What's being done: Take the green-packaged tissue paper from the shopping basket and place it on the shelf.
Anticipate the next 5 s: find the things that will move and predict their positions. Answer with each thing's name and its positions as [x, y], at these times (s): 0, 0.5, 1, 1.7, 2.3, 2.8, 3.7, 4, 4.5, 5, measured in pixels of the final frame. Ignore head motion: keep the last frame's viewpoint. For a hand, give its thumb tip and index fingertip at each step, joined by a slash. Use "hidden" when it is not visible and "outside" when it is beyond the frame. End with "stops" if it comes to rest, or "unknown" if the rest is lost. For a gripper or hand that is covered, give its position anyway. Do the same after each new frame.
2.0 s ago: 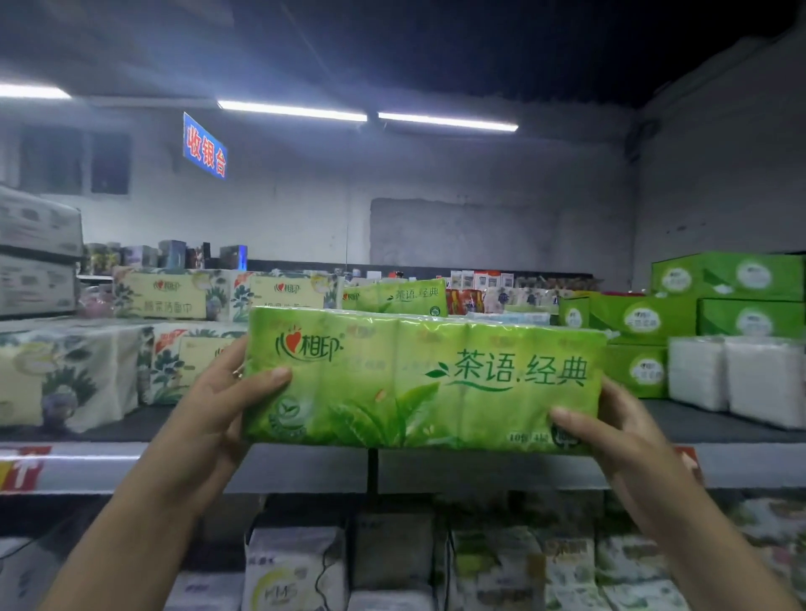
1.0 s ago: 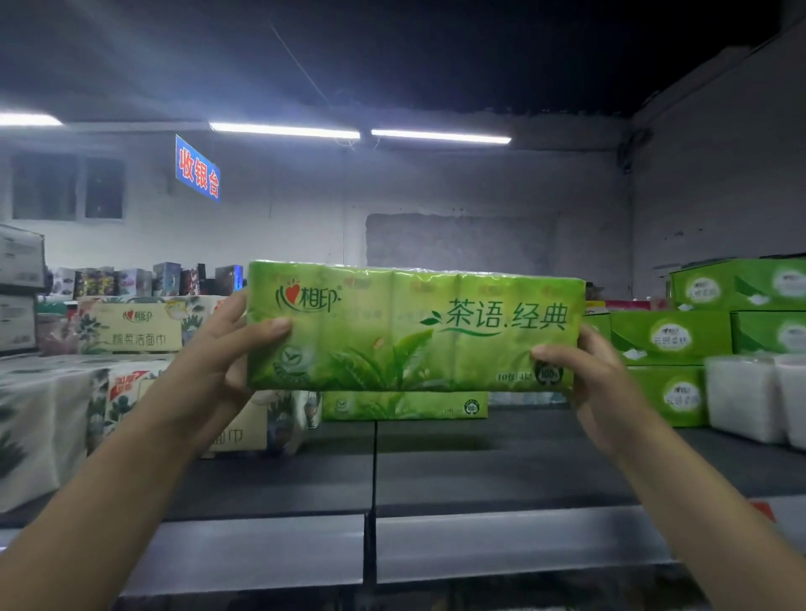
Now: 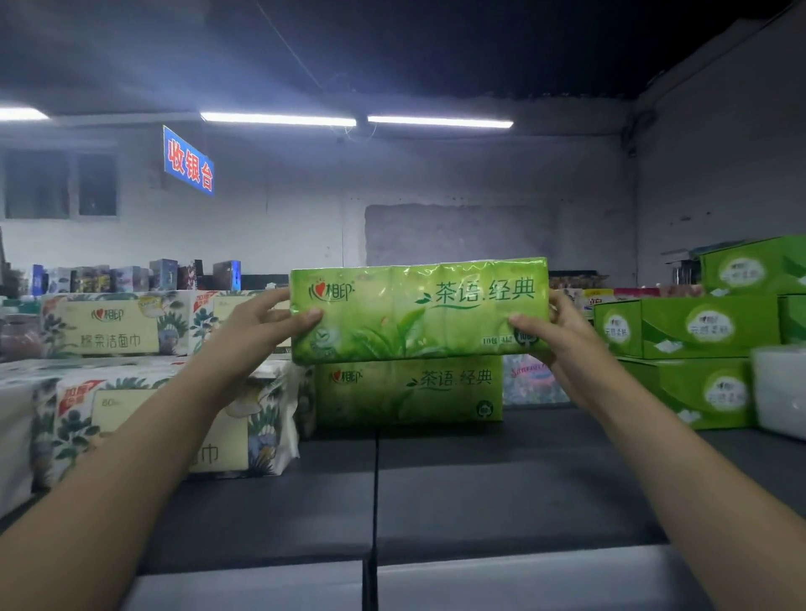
green tissue multipack: [419, 311] [414, 342] [415, 360] [410, 390] [407, 398] stops
left hand: [328, 312]/[326, 295] [330, 346]/[322, 331] [316, 357]/[312, 334] [329, 366]/[317, 351] [331, 366]/[318, 353] [328, 362]/[324, 336] [324, 347]/[309, 292] [334, 345]/[316, 285] [317, 330]/[280, 254] [253, 259]/[209, 190]
right hand: [506, 316]/[521, 286] [495, 343]/[514, 299] [503, 360]/[494, 336] [508, 406]/[493, 374] [505, 412]/[490, 379] [495, 395]/[513, 346] [490, 367]/[515, 311] [482, 367]/[501, 303] [494, 360]/[507, 303] [489, 301]/[503, 237]

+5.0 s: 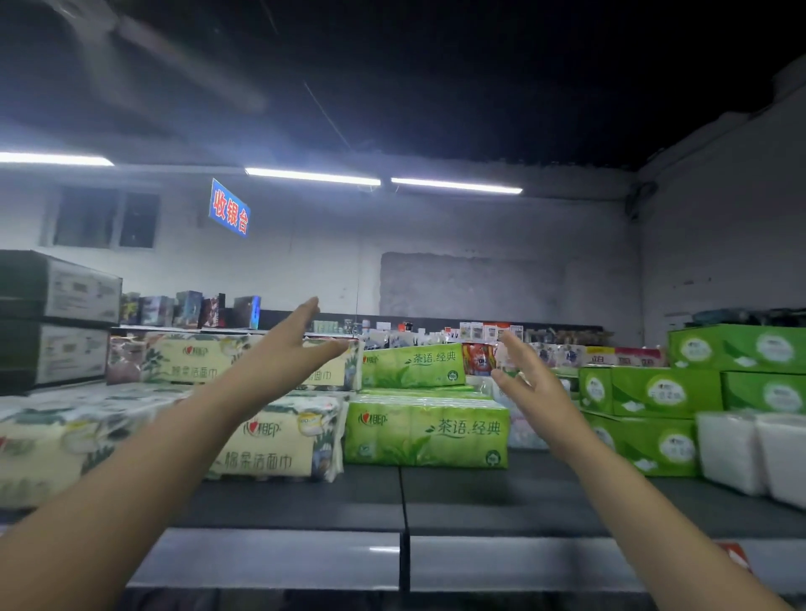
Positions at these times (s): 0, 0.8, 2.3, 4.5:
left hand: [350, 336]/[318, 289] [327, 385]/[288, 318] outside/[396, 527] outside
right hand: [488, 368]/[498, 325] [558, 391]/[562, 345] outside/[618, 554] outside

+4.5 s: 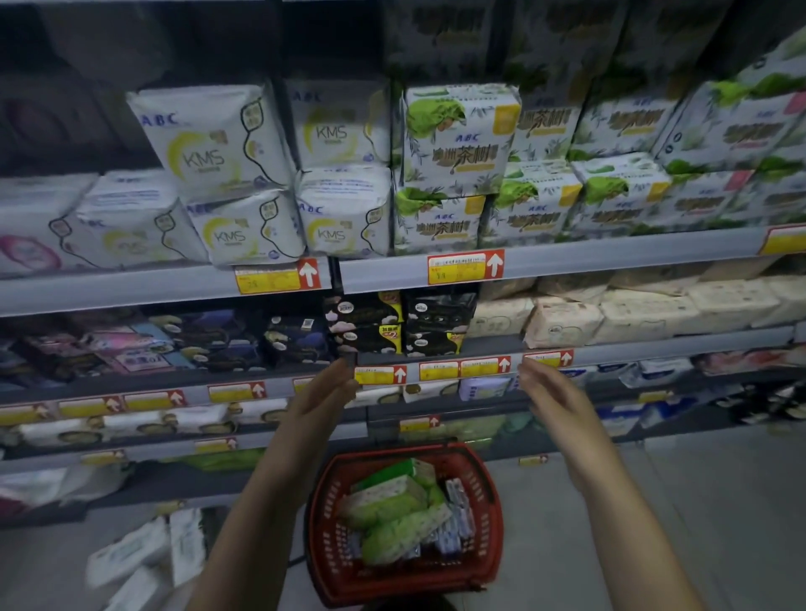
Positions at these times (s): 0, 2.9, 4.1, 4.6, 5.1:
green tissue multipack: [383, 501] [380, 496] [391, 524] [395, 537] [400, 554]
right hand: [520, 374]/[515, 356] [401, 510]/[417, 480] [420, 508]/[420, 504] unknown

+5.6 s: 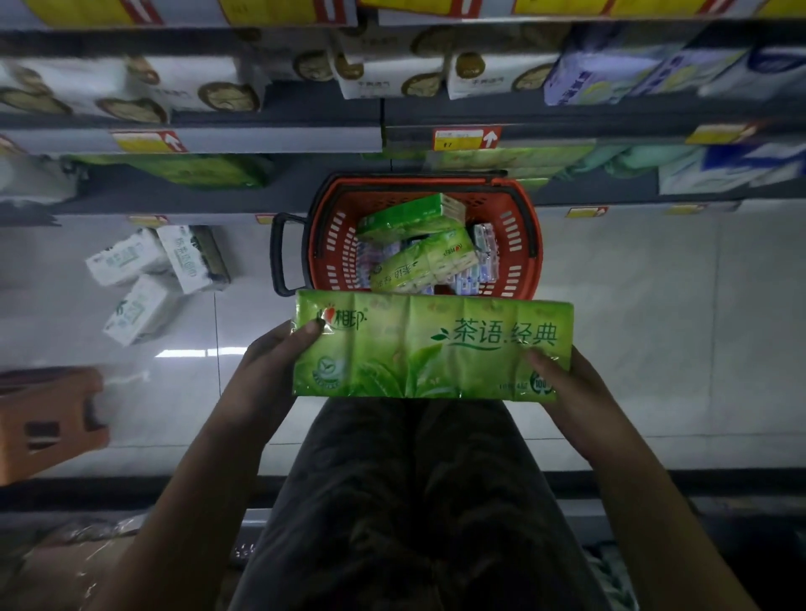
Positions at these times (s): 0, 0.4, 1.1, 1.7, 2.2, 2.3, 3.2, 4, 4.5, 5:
green tissue multipack: [432, 346] [435, 343] [659, 265] hidden hidden hidden hidden hidden hidden hidden
left hand: [316, 324]/[341, 324] [278, 316]/[313, 317] [156, 154]/[255, 244] unknown
right hand: [529, 353]/[512, 327] [584, 354]/[542, 314] unknown

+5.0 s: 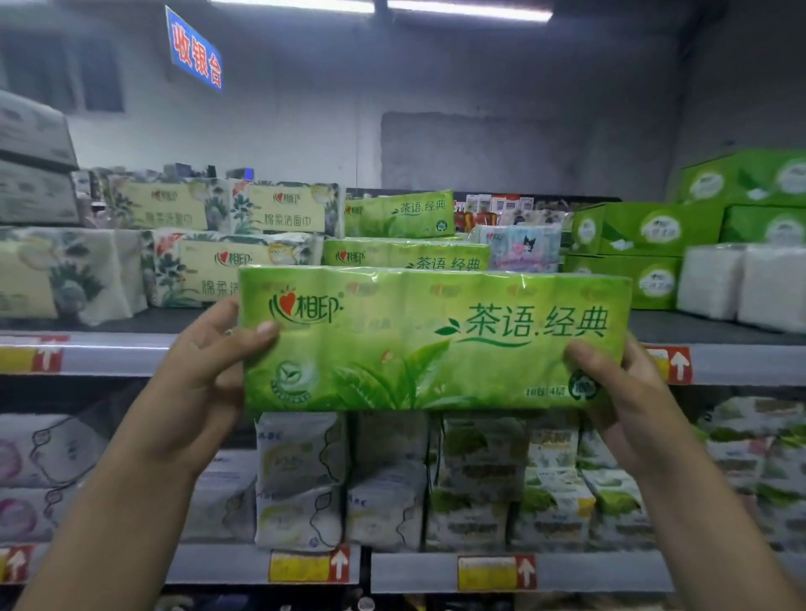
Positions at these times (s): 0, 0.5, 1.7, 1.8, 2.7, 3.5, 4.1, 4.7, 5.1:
green tissue multipack: [435, 339] [425, 246] [421, 226] [417, 232] [406, 268] [403, 277] stops
left hand: [272, 323]/[285, 298] [289, 221]/[296, 210] [343, 216]/[338, 203] [341, 228]/[331, 208] [334, 260]/[321, 224] [342, 265]/[334, 223] [340, 263]/[338, 219] [333, 219]/[337, 186] [316, 212]/[328, 187]
right hand: [596, 368]/[565, 309] [544, 256]/[543, 241] [489, 229]/[492, 218] [484, 232]/[489, 222] [466, 272]/[474, 270] [459, 275]/[486, 246] [470, 254]/[482, 210] [501, 236]/[484, 216] [504, 223]/[493, 201]

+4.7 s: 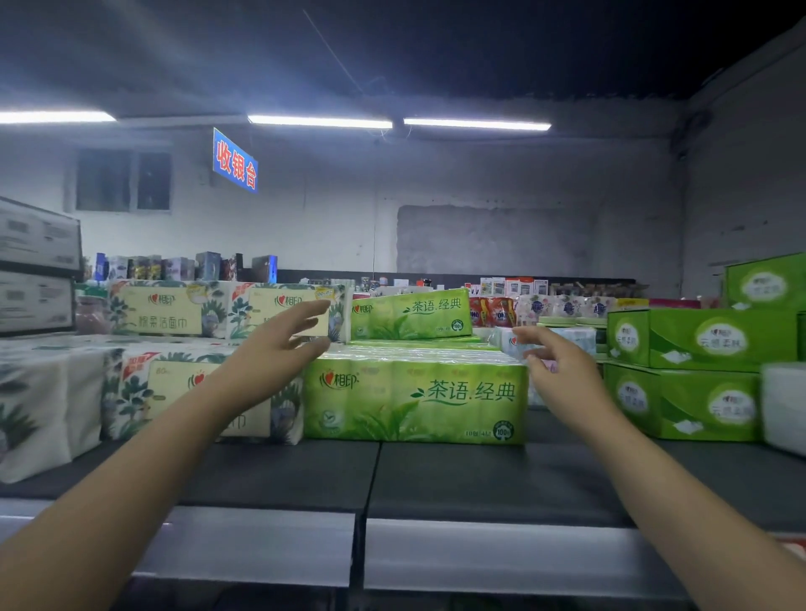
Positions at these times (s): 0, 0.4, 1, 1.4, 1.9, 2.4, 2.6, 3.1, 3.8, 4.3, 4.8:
left hand: [328, 338]/[335, 299] [303, 337]/[320, 307] [271, 341]/[287, 316] [228, 337]/[247, 307] [208, 360]/[229, 300] [186, 408]/[224, 362] [180, 468]/[212, 440] outside outside outside outside
right hand: [531, 354]/[508, 329] [535, 342]/[519, 315] [578, 358]/[561, 326] [566, 377]/[566, 330] [612, 421]/[621, 328] [656, 465]/[651, 378] [653, 521]/[648, 431] outside outside outside outside

